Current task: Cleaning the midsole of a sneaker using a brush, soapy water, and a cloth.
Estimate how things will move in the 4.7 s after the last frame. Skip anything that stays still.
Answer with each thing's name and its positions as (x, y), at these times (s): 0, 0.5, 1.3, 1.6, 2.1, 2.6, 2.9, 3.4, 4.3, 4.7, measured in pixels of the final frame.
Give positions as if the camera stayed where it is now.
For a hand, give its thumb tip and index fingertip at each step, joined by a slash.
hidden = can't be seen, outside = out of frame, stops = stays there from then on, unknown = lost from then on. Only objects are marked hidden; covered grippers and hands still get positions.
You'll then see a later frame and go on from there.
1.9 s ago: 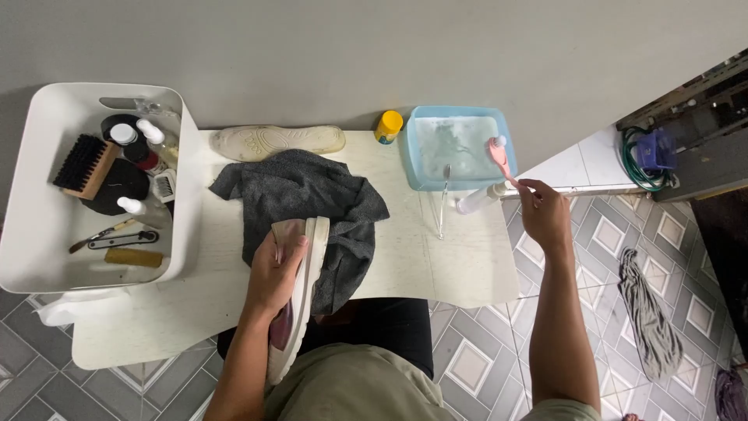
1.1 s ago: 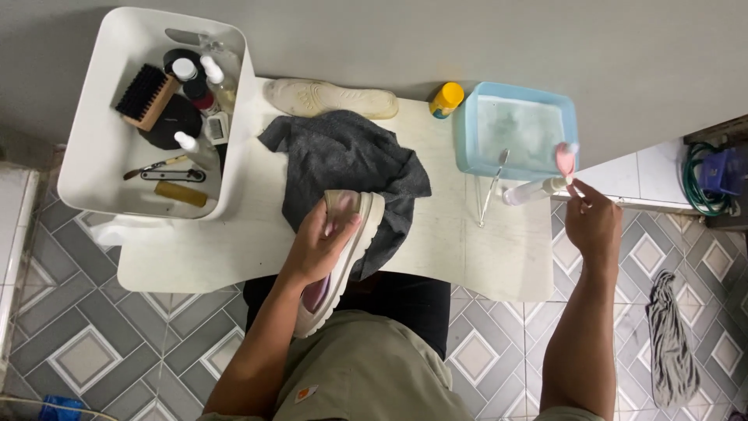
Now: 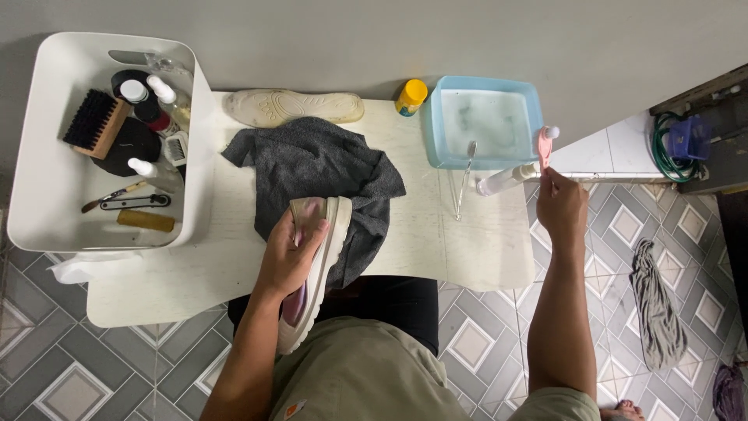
pink and white sneaker: (313, 272) (314, 272) (326, 286) (321, 293) (318, 292) (322, 291) (322, 294) (317, 300) (318, 306) (325, 299)
pink long-handled brush: (548, 175) (545, 172) (425, 227) (391, 236) (383, 238) (388, 238) (395, 223) (375, 200) (366, 208) (376, 185)
left hand: (323, 222)/(322, 221) (327, 218)/(324, 220) (342, 247)/(337, 242) (337, 250)/(332, 245) (324, 241)/(329, 241) (330, 241)/(329, 256) (336, 242)/(336, 253) (331, 254)/(336, 258) (334, 254)/(332, 274) (337, 255)/(327, 277)
right hand: (550, 177)/(548, 169) (543, 174)/(546, 163) (426, 232)/(415, 200) (391, 242)/(368, 213) (378, 239)/(363, 224) (356, 239)/(350, 231) (357, 227)/(363, 238) (331, 216)/(353, 235) (327, 258)/(343, 264) (332, 227)/(350, 238)

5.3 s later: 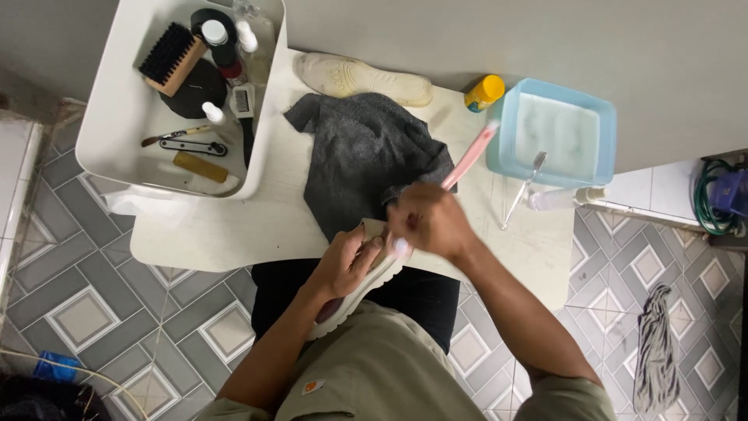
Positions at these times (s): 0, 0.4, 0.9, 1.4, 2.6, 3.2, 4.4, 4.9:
pink long-handled brush: (445, 187) (450, 184) (455, 179) (428, 195) (417, 193) (429, 178) (449, 167) (411, 195)
left hand: (381, 235)/(375, 254) (378, 238)/(371, 257) (378, 239)/(368, 256) (375, 231)/(366, 254) (363, 217)/(365, 241) (367, 222)/(364, 233) (363, 224)/(360, 246) (361, 225)/(351, 248)
right hand: (390, 214)/(405, 230) (395, 215)/(404, 227) (398, 206)/(406, 220) (371, 237)/(387, 245) (364, 237)/(378, 240) (379, 209)/(384, 221) (390, 194)/(404, 205) (361, 240)/(378, 245)

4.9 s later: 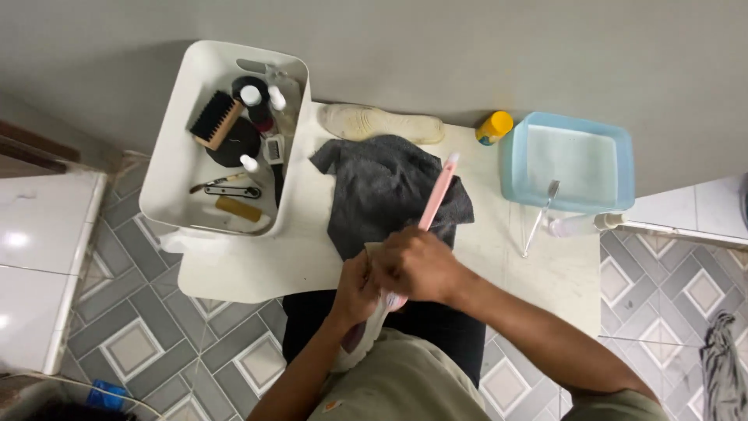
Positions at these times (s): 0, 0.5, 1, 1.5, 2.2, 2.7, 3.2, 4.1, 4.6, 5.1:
pink and white sneaker: (370, 317) (374, 304) (380, 298) (382, 298) (374, 307) (381, 301) (381, 301) (376, 310) (375, 308) (378, 296)
pink long-handled brush: (423, 229) (434, 205) (451, 191) (456, 182) (431, 210) (451, 190) (454, 191) (429, 213) (433, 208) (446, 184)
left hand: (378, 258)/(369, 280) (385, 249)/(373, 270) (383, 246)/(381, 273) (391, 249)/(379, 274) (387, 256)/(380, 276) (391, 251)/(384, 278) (391, 250)/(388, 272) (390, 252)/(383, 275) (389, 249)/(377, 274) (383, 245)/(381, 273)
right hand: (377, 272)/(394, 277) (396, 243)/(399, 253) (402, 226)/(414, 231) (404, 218)/(425, 226) (387, 263)/(398, 262) (401, 233)/(414, 244) (404, 237)/(413, 242) (380, 257)/(398, 266) (390, 256)/(403, 259) (395, 227)/(399, 234)

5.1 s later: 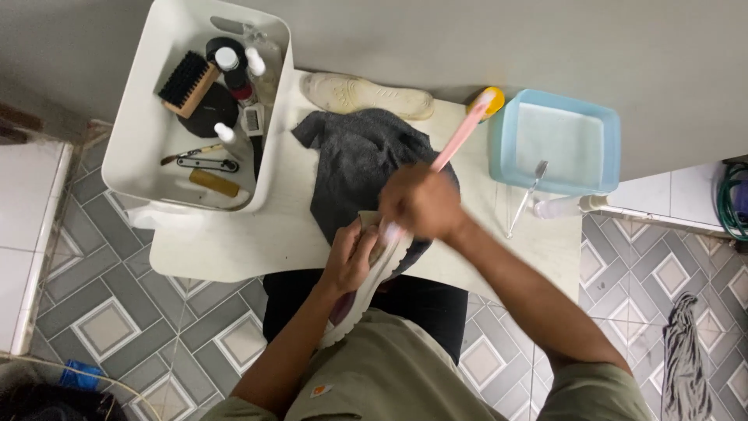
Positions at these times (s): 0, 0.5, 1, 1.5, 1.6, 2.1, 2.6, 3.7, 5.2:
pink long-handled brush: (438, 165) (447, 158) (454, 158) (459, 159) (427, 185) (434, 183) (493, 138) (453, 182) (453, 182)
small clear spray bottle: (568, 206) (568, 206) (568, 206) (568, 206) (568, 206) (568, 206) (568, 206) (568, 206) (448, 235)
left hand: (373, 227)/(370, 256) (352, 213)/(368, 252) (354, 228)/(365, 256) (362, 226)/(369, 258) (357, 223)/(364, 260) (353, 218)/(363, 258) (367, 224)/(360, 254) (365, 226)/(381, 229) (372, 216)/(383, 235)
right hand: (385, 209)/(389, 216) (385, 191)/(398, 203) (392, 189)/(410, 201) (405, 188)/(420, 200) (380, 234)/(387, 238) (379, 224)/(389, 229) (430, 153)/(443, 168) (568, 204)/(646, 207) (438, 241)/(439, 206)

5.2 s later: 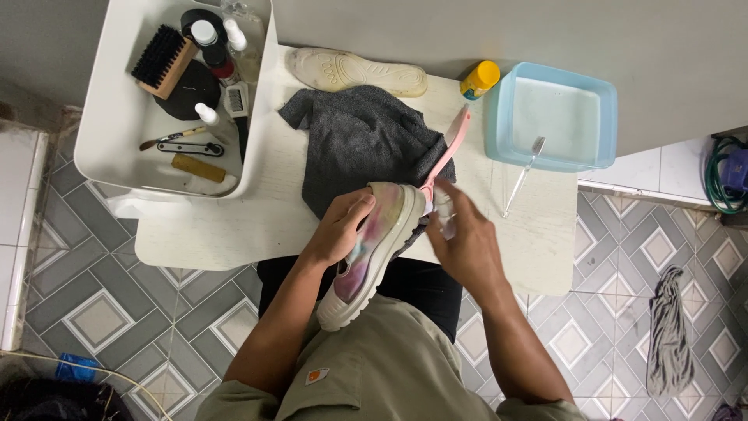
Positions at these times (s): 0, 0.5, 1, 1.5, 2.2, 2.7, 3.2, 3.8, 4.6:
pink and white sneaker: (372, 253) (373, 253) (368, 250) (366, 251) (366, 251) (363, 253) (366, 258) (362, 268) (372, 261)
pink long-handled brush: (445, 158) (445, 158) (445, 158) (445, 158) (453, 167) (465, 176) (473, 144) (440, 173) (457, 151)
small clear spray bottle: (444, 214) (593, 208) (570, 219) stops
left hand: (364, 197)/(376, 216) (377, 193)/(396, 192) (374, 201)/(389, 184) (373, 193)/(387, 179) (366, 203)/(380, 203) (369, 201)/(369, 223) (379, 201)/(373, 228) (382, 205)/(378, 228) (363, 193)/(395, 234)
right hand: (434, 220)/(434, 184) (594, 192)/(627, 187) (593, 205)/(625, 203) (538, 207)/(575, 199) (417, 178)/(430, 184) (441, 166)/(447, 189) (417, 155)/(444, 175) (386, 200)/(412, 217) (405, 169)/(419, 174)

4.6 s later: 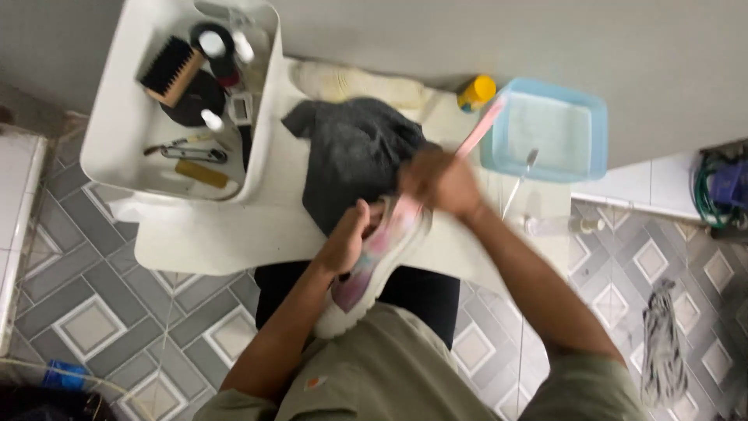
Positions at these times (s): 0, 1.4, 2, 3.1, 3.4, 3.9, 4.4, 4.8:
pink long-handled brush: (455, 159) (439, 175) (461, 144) (449, 177) (446, 177) (462, 171) (474, 154) (448, 177)
left hand: (364, 199)/(394, 239) (342, 207)/(397, 241) (306, 185)/(403, 200) (309, 187)/(400, 210) (311, 185)/(404, 215) (320, 191)/(398, 223) (325, 191)/(408, 221) (321, 184)/(392, 228)
right hand: (404, 176)/(418, 182) (379, 198)/(404, 214) (401, 153)/(424, 175) (395, 195)/(418, 209) (394, 209)/(412, 219) (413, 199)/(423, 197) (420, 183)/(434, 189) (383, 211)/(407, 224)

